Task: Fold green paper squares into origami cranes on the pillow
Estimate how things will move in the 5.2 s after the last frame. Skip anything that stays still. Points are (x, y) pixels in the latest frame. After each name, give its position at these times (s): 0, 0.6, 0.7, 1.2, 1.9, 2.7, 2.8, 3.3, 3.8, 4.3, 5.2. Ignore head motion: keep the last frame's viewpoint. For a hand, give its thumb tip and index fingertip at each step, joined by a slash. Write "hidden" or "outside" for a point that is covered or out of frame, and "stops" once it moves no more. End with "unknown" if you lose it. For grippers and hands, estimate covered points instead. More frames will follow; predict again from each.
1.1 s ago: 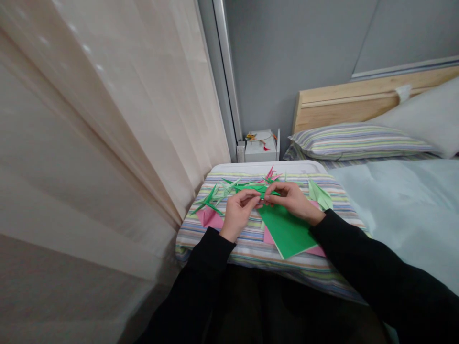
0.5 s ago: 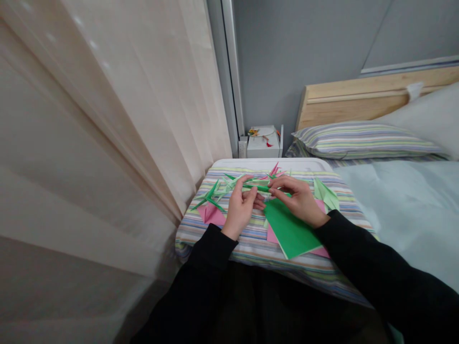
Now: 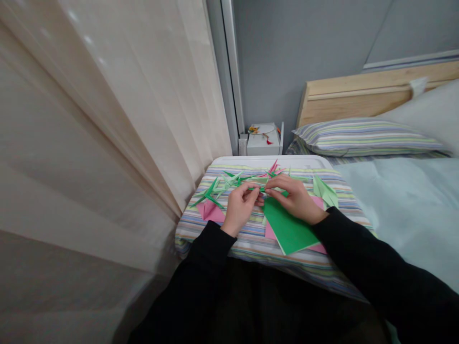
right hand: (268, 191)/(266, 193) (261, 201)/(268, 208) (264, 201)/(271, 208) (267, 190)/(271, 186) (266, 196)/(270, 197) (266, 196)/(275, 200) (266, 195)/(274, 199) (265, 197)/(275, 198) (267, 195)/(275, 191) (267, 195)/(275, 188) (266, 193)/(271, 193)

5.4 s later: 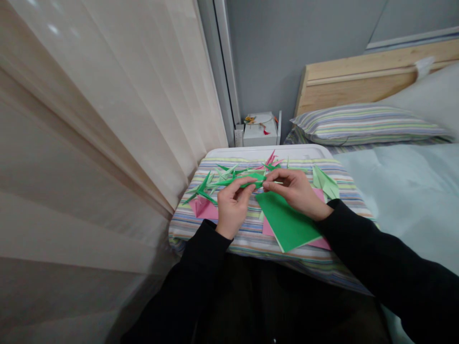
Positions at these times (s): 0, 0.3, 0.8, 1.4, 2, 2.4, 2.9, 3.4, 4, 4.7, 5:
partly folded green paper crane: (255, 178) (254, 179) (255, 179) (255, 179) (254, 180) (252, 177) (258, 175) (254, 180) (254, 178) (239, 176) (252, 178)
left hand: (255, 185)/(256, 181) (258, 185)/(255, 184) (256, 183)/(253, 182) (256, 183)/(251, 182) (255, 184)/(252, 178) (254, 181)/(229, 162) (263, 188)/(243, 173) (256, 185)/(243, 177) (262, 188)/(255, 195) (247, 178)/(237, 188) (261, 188)/(254, 193)
right hand: (262, 185)/(267, 187) (262, 185)/(266, 189) (267, 181)/(267, 187) (266, 182)/(269, 191) (264, 184)/(270, 183) (267, 181)/(271, 179) (261, 191)/(271, 185) (258, 195)/(270, 187) (259, 195)/(271, 183) (264, 195)/(273, 184) (259, 193)/(266, 182)

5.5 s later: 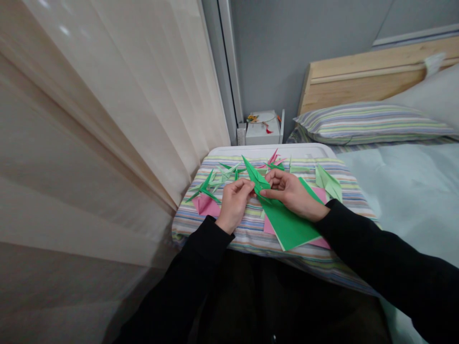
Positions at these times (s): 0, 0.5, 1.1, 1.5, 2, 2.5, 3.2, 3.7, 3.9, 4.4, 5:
partly folded green paper crane: (256, 178) (251, 177) (265, 185) (269, 175) (267, 175) (260, 183) (265, 183) (261, 184) (261, 186) (261, 184) (261, 178)
left hand: (257, 182)/(254, 190) (257, 180)/(250, 191) (270, 185)/(263, 195) (265, 184)/(253, 176) (262, 184)/(258, 178) (257, 182)/(255, 183) (260, 181)/(258, 179) (257, 181)/(260, 181) (259, 182)/(262, 180) (263, 188)/(262, 181) (261, 185)/(255, 171)
right hand: (258, 194)/(268, 184) (261, 193)/(268, 183) (265, 183)/(273, 172) (269, 175)/(286, 165) (269, 175)/(284, 163) (262, 190)/(267, 193) (265, 187)/(265, 183) (263, 190)/(265, 191) (263, 191)/(264, 190) (264, 189)/(263, 191) (268, 186)/(268, 189)

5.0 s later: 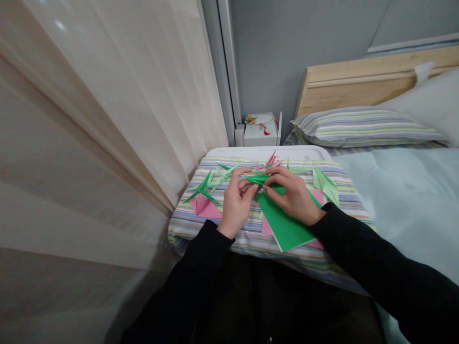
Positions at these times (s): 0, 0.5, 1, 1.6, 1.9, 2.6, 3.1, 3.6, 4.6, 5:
left hand: (259, 186)/(253, 173) (262, 188)/(261, 190) (261, 186)/(257, 185) (262, 190)/(261, 185) (263, 188)/(259, 188) (264, 188)/(259, 189) (263, 187)/(249, 181) (264, 187)/(258, 192) (260, 185)/(254, 188) (254, 181)/(252, 182)
right hand: (266, 187)/(266, 190) (265, 190)/(266, 191) (268, 185)/(269, 187) (264, 193)/(266, 193) (267, 191)/(266, 195) (267, 190)/(269, 193) (264, 191)/(274, 183) (264, 190)/(265, 189) (263, 193)/(265, 197) (264, 191)/(267, 196)

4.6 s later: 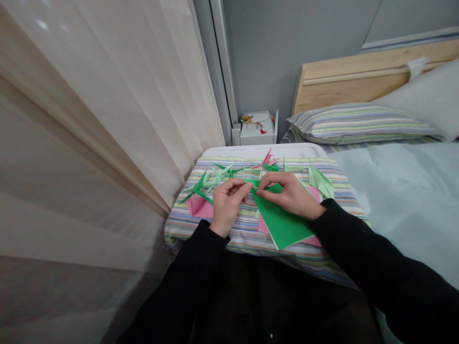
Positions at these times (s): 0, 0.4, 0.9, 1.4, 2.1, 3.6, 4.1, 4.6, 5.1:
partly folded green paper crane: (255, 184) (254, 183) (254, 184) (254, 185) (256, 190) stops
left hand: (254, 184)/(249, 187) (249, 180)/(247, 182) (253, 183)/(249, 185) (252, 182)/(249, 185) (254, 184)/(249, 185) (265, 190)/(258, 194) (263, 188)/(257, 192) (262, 188)/(256, 194) (262, 188)/(259, 191)
right hand: (257, 192)/(260, 196) (258, 190)/(262, 195) (257, 189)/(260, 194) (256, 190)/(261, 196) (256, 189)/(259, 186) (266, 180)/(269, 180) (261, 180)/(265, 182) (258, 184)/(265, 190) (260, 180)/(266, 185)

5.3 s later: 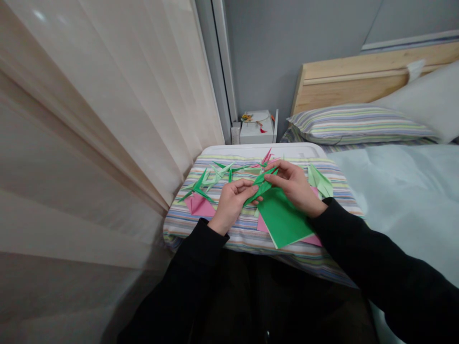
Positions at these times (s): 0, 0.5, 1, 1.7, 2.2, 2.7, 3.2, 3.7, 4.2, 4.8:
partly folded green paper crane: (261, 186) (259, 193) (257, 195) (259, 188) (259, 192) (259, 195) (261, 197) stops
left hand: (262, 188)/(259, 188) (263, 189)/(260, 189) (261, 187)/(259, 190) (260, 187)/(255, 189) (262, 187)/(259, 189) (262, 188)/(260, 191) (265, 190)/(262, 193) (267, 190)/(263, 193) (264, 189)/(259, 196) (265, 189)/(264, 195)
right hand: (263, 176)/(267, 173) (262, 184)/(259, 187) (263, 184)/(260, 192) (261, 183)/(264, 173) (260, 186)/(263, 177) (259, 184)/(267, 186) (260, 186)/(270, 191) (260, 186)/(272, 191) (261, 178)/(266, 184) (263, 172)/(272, 188)

